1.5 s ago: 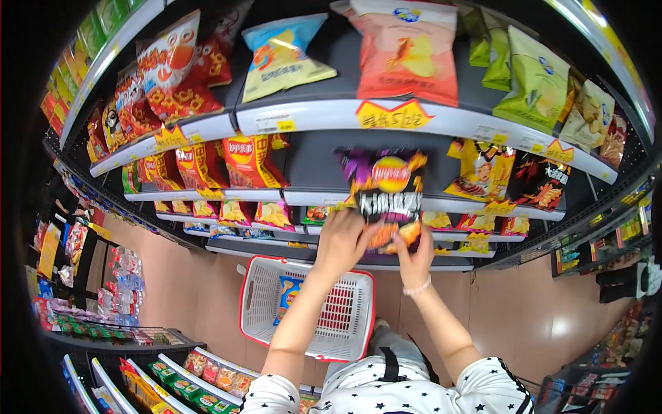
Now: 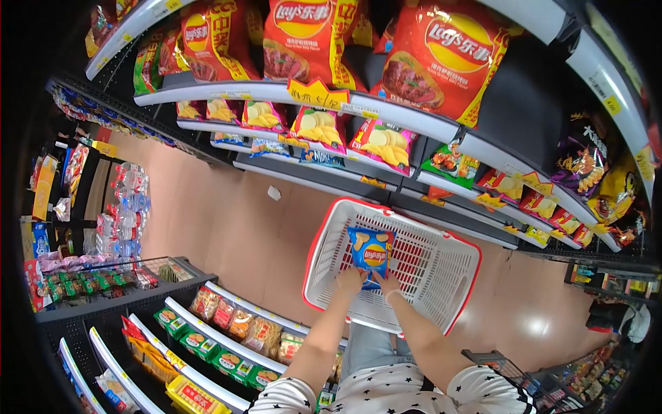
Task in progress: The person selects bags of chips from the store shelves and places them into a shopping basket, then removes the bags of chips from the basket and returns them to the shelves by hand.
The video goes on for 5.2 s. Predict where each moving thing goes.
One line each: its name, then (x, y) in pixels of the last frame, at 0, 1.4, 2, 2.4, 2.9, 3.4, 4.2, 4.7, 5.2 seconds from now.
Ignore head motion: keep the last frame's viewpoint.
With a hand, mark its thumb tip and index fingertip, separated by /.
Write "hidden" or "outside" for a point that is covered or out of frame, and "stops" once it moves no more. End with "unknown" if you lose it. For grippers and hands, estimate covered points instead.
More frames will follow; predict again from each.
blue Lay's chip bag: (370, 255) (558, 132) (536, 115) (536, 116) (530, 116) stops
pink Copico chip bag: (189, 110) (189, 110) (189, 110) (189, 110) (189, 110) (189, 110) (179, 122) (205, 183) (352, 264)
left hand: (368, 272)/(357, 274) (379, 318)/(362, 307) (260, 316)/(253, 303) (250, 299)/(240, 287) (267, 251)/(262, 238) (179, 121)/(167, 116) (160, 140)/(156, 141) (182, 208)/(184, 198) (322, 284)/(328, 264)
right hand: (372, 272)/(379, 271) (571, 135)/(572, 147) (513, 141)/(544, 129) (504, 147)/(540, 144) (372, 256)/(393, 245) (306, 212)/(319, 203) (173, 130)/(188, 122) (196, 202)/(216, 193) (345, 287)/(361, 282)

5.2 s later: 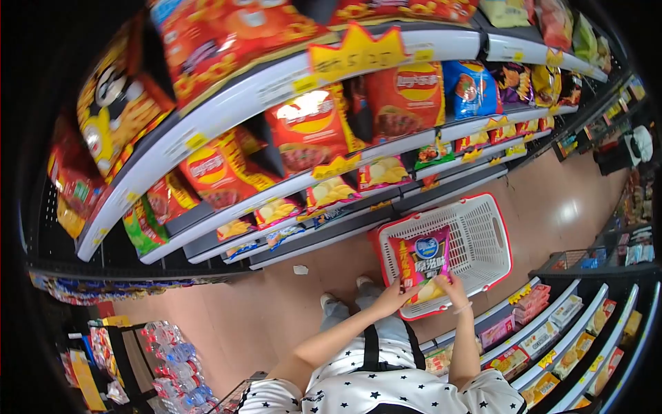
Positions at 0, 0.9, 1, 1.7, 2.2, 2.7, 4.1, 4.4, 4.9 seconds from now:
pink Copico chip bag: (422, 266) (412, 256) stops
pink Copico chip bag: (236, 228) (236, 228) (236, 228) (231, 246) (265, 276) (443, 274) (461, 250) stops
pink Copico chip bag: (277, 211) (277, 211) (277, 211) (277, 211) (277, 211) (277, 211) (290, 216) (271, 239) (340, 295)
left hand: (417, 291)/(408, 278) (282, 251)/(263, 246) (243, 242)/(222, 243) (223, 255)/(220, 258) (260, 310)/(253, 306) (414, 309)/(414, 286) (280, 226)/(277, 225) (276, 257)/(277, 257) (345, 329)/(335, 323)
right hand: (431, 282)/(436, 273) (422, 250)/(434, 243) (398, 246)/(406, 235) (225, 260)/(233, 237) (262, 301)/(280, 278) (444, 289)/(448, 284) (295, 237)/(298, 236) (331, 246)/(331, 248) (360, 309)/(362, 275)

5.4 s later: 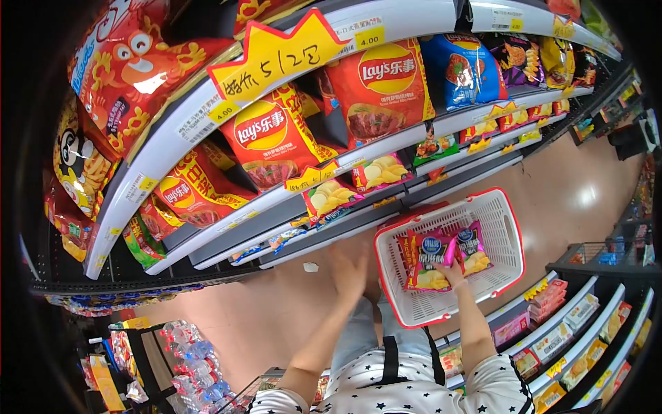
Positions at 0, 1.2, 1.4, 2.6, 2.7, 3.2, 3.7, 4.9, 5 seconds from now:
pink Copico chip bag: (430, 261) (426, 248) stops
pink Copico chip bag: (331, 197) (319, 276) (334, 291) (471, 247) stops
pink Copico chip bag: (381, 173) (381, 173) (381, 173) (382, 172) (383, 171) (403, 241) (424, 275) (422, 284) (422, 284)
green potato stick bag: (437, 148) (437, 148) (437, 148) (437, 148) (437, 148) (437, 148) (437, 148) (460, 152) (470, 160)
left hand: (365, 249)/(344, 244) (311, 304)/(302, 296) (317, 321)/(308, 310) (379, 182)/(348, 175) (377, 179)/(353, 176) (398, 279)/(383, 273) (424, 298)/(402, 273) (444, 169)/(430, 172) (455, 190)/(443, 191)
right hand: (436, 266)/(445, 255) (306, 291)/(327, 263) (323, 305)/(342, 278) (473, 239)/(489, 225) (464, 233)/(480, 217) (438, 255)/(441, 228) (432, 291)/(444, 268) (465, 169)/(459, 166) (474, 188)/(468, 179)

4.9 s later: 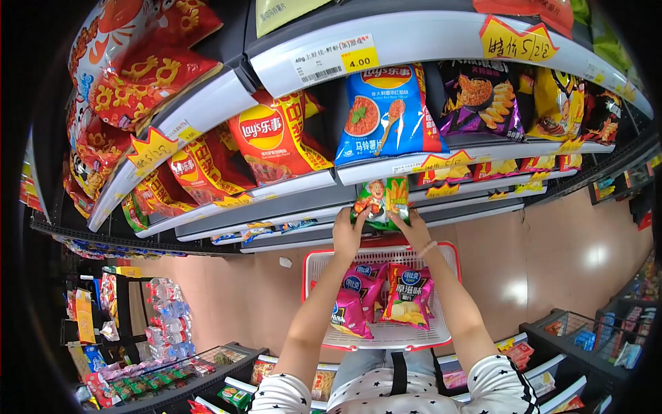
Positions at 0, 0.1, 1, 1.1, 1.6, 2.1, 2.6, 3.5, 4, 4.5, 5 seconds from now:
pink Copico chip bag: (409, 295) (409, 295) (409, 295) (409, 295) (409, 295) (409, 295) (409, 295) (409, 295) (409, 295) (414, 296) (378, 273)
green potato stick bag: (382, 202) (386, 213) (400, 309) (399, 311) (405, 314) (408, 297) (404, 298) (375, 181) (379, 186) stops
left hand: (368, 213)/(356, 213) (369, 239)/(358, 236) (387, 335)/(373, 323) (386, 338)/(366, 319) (386, 317)/(384, 312) (396, 301)/(378, 300) (394, 312)/(381, 309) outside (330, 390)/(312, 381) (408, 319)/(386, 309) (356, 315)/(343, 293)
right hand: (392, 218)/(399, 211) (396, 241)/(403, 228) (400, 331)/(417, 323) (399, 331)/(418, 322) (467, 290)/(474, 282) (470, 292)/(465, 295) (401, 326)/(413, 305) (386, 188)/(406, 168) (417, 309)/(435, 294) (420, 311)/(426, 305) (395, 299)/(399, 288)

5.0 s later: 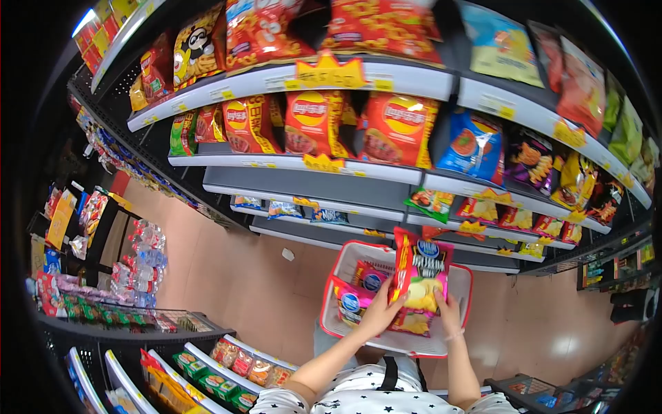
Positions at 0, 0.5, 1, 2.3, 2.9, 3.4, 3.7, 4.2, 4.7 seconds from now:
pink Copico chip bag: (414, 321) (414, 321) (414, 321) (414, 321) (414, 321) (417, 304) (413, 309) (420, 306) (355, 271)
pink Copico chip bag: (421, 269) (369, 197) stops
pink Copico chip bag: (350, 304) (350, 304) (350, 304) (304, 206) (307, 191) (309, 186) stops
left hand: (404, 295)/(390, 276) (343, 192)/(345, 185) (315, 287)/(315, 275) (287, 223)/(287, 215) (293, 198)/(284, 184) (308, 268)/(311, 258) (380, 306)/(385, 297) (386, 327)/(387, 313) (319, 286)/(321, 268)
right hand: (434, 291)/(433, 287) (379, 189)/(390, 190) (393, 279)/(405, 277) (299, 227)/(318, 218) (309, 198)/(331, 187) (406, 315)/(424, 316) (408, 320)/(434, 321) (413, 325)/(426, 328) (333, 298)/(351, 296)

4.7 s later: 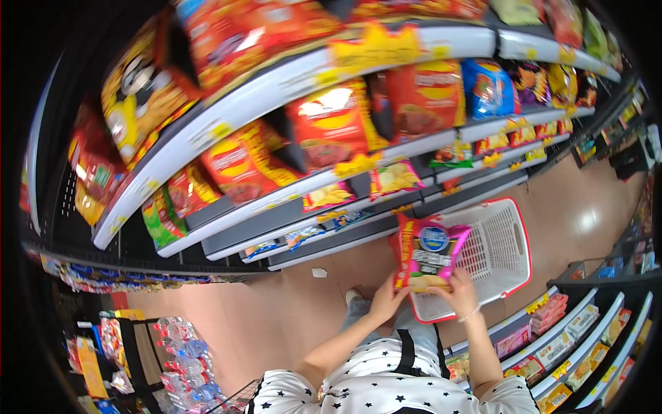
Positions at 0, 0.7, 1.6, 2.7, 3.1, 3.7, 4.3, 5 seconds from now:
pink Copico chip bag: hidden hidden (426, 260) (426, 260) (426, 260) (426, 260) (426, 260) (440, 256)
pink Copico chip bag: (429, 255) (278, 215) stops
pink Copico chip bag: (437, 257) (437, 257) (436, 260) (363, 266) (227, 248) (242, 236) stops
left hand: (409, 289)/(397, 271) (262, 222)/(259, 219) (381, 283)/(379, 271) (360, 296)/(345, 274) (226, 263)/(215, 254) (236, 235)/(227, 228) (349, 295)/(349, 290) (437, 285)/(423, 269)
right hand: (434, 291)/(447, 279) (279, 210)/(291, 201) (439, 275)/(457, 265) (373, 306)/(387, 277) (238, 264)/(241, 245) (246, 238)/(248, 222) (434, 270)/(440, 267) (448, 261)/(453, 269)

